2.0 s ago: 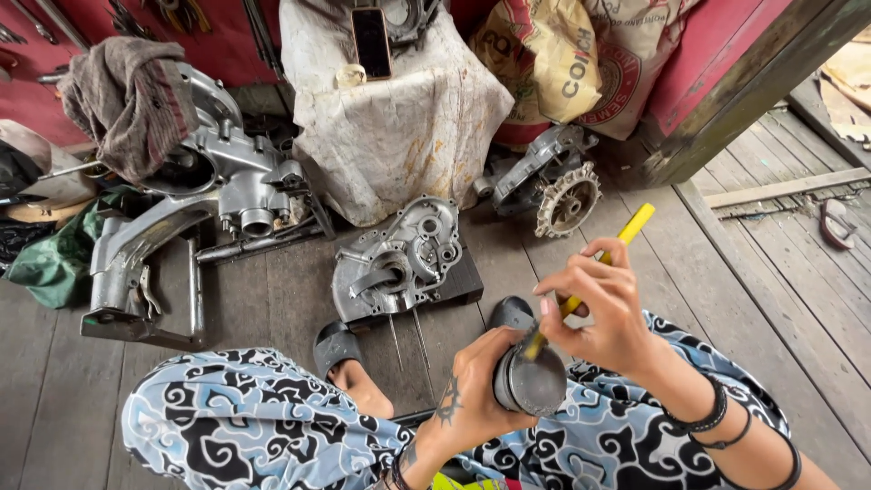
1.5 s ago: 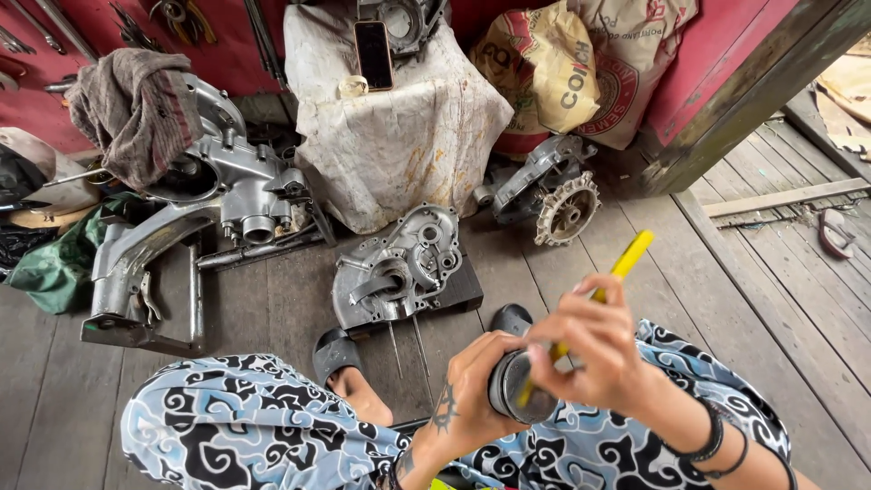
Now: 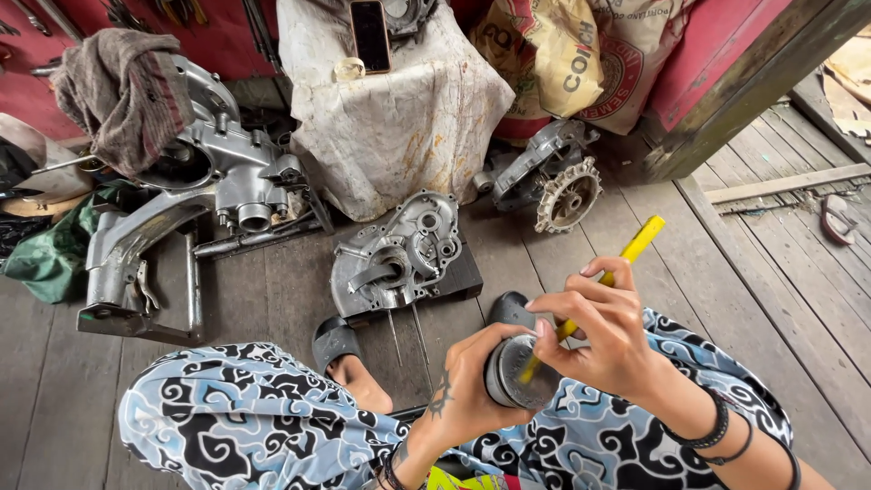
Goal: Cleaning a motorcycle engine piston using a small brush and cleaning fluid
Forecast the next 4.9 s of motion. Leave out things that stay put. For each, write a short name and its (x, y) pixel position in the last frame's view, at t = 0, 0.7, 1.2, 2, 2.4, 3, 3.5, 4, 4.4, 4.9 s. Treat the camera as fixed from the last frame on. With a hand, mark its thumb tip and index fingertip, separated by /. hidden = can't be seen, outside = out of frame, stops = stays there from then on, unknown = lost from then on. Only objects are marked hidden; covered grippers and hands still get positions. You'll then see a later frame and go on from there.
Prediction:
gray metal piston: (521, 372) (514, 373) (522, 383) (509, 379) (508, 379) (505, 372) (513, 376) (517, 378) (535, 394) (516, 371)
left hand: (535, 405)/(531, 340) (537, 409)/(532, 345) (539, 421)/(540, 347) (526, 421)/(525, 354) (534, 416)/(526, 348) (527, 405)/(519, 339) (530, 414)/(527, 344) (534, 415)/(527, 341) (539, 432)/(540, 361) (529, 410)/(524, 335)
right hand: (544, 316)/(535, 309) (539, 339)/(529, 336) (537, 339)/(529, 334) (555, 324)/(543, 324) (561, 319)/(552, 319) (559, 311)/(549, 311) (559, 311)/(549, 311) (555, 310)/(546, 313) (547, 313)/(539, 311) (548, 315)/(540, 313)

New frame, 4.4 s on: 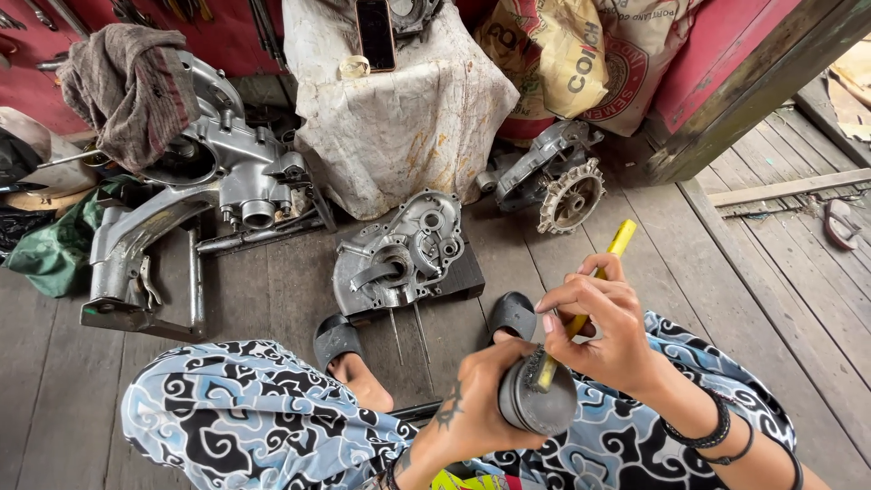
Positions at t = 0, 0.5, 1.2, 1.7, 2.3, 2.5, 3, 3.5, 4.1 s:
gray metal piston: (538, 396) (519, 373) (538, 390) (522, 367) (525, 374) (498, 345) (520, 365) (523, 373) (478, 339)
left hand: (541, 434)/(543, 363) (532, 411)/(527, 337) (549, 425)/(547, 361) (540, 406)/(529, 340) (541, 415)/(534, 351) (525, 380)/(507, 317) (535, 407)/(529, 340) (540, 413)/(533, 347) (505, 376)/(488, 311)
right hand: (551, 315)/(543, 313) (552, 317)/(544, 315) (537, 316)/(530, 313) (533, 316)/(527, 313) (529, 316)/(525, 313) (541, 317)/(534, 317) (537, 312)/(532, 310) (526, 317)/(523, 314) (545, 323)/(532, 319)

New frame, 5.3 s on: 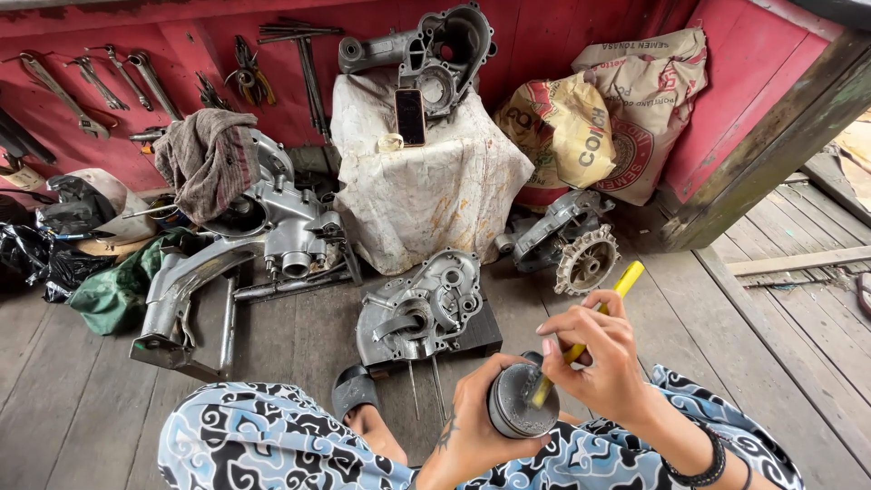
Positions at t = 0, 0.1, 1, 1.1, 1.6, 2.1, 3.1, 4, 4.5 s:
gray metal piston: (523, 400) (518, 395) (503, 394) (510, 393) (515, 394) (509, 392) (509, 394) (518, 405) (509, 397)
small yellow brush: (587, 335) (578, 346) (562, 350) (566, 343) (580, 324) (583, 321) (569, 338) (561, 346) (570, 330)
right hand: (548, 338)/(540, 334) (539, 353)/(532, 348) (527, 363)/(520, 361) (526, 358)/(522, 353) (540, 332)/(531, 330) (542, 325)/(536, 322) (529, 350)/(523, 347) (522, 361)/(516, 358) (529, 344)/(523, 338)

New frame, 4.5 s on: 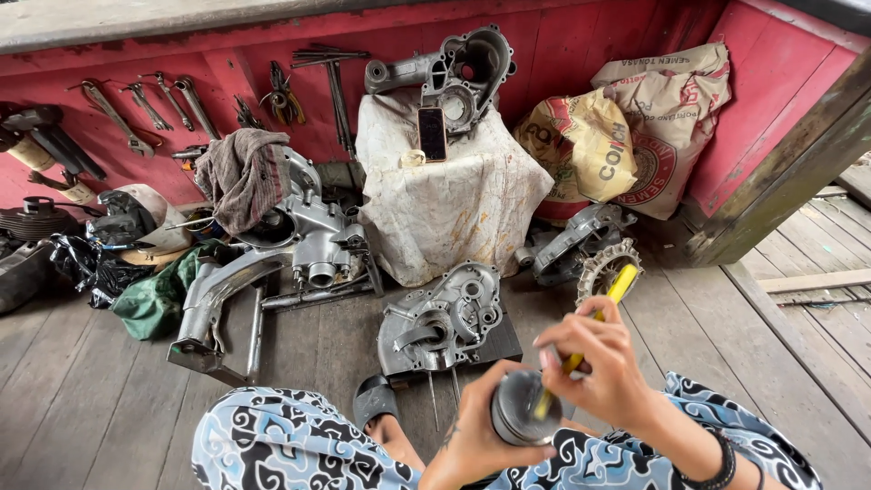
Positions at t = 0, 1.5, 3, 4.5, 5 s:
gray metal piston: (525, 407) (526, 412) (522, 402) (508, 392) (503, 388)
left hand: (553, 452)/(537, 382) (549, 452)/(535, 386) (546, 440)/(529, 374) (536, 431)/(519, 368) (530, 426)/(515, 365)

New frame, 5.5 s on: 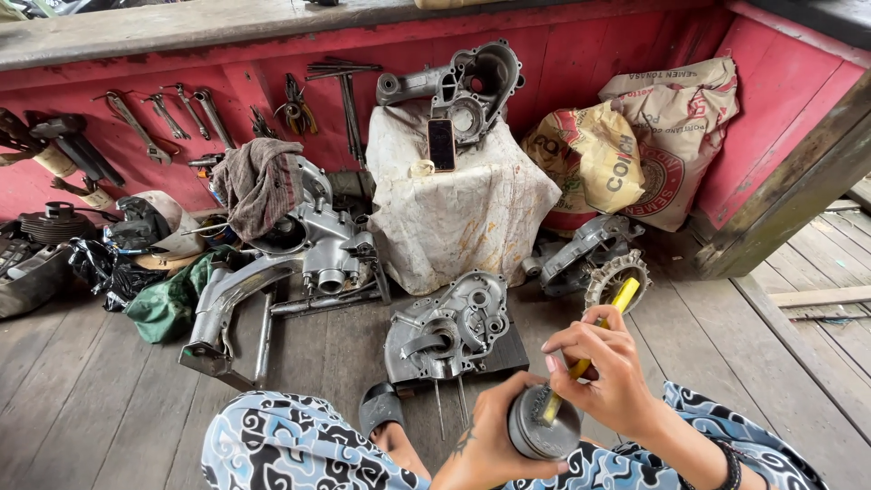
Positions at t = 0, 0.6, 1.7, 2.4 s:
gray metal piston: (544, 423) (543, 421) (530, 412) (530, 413)

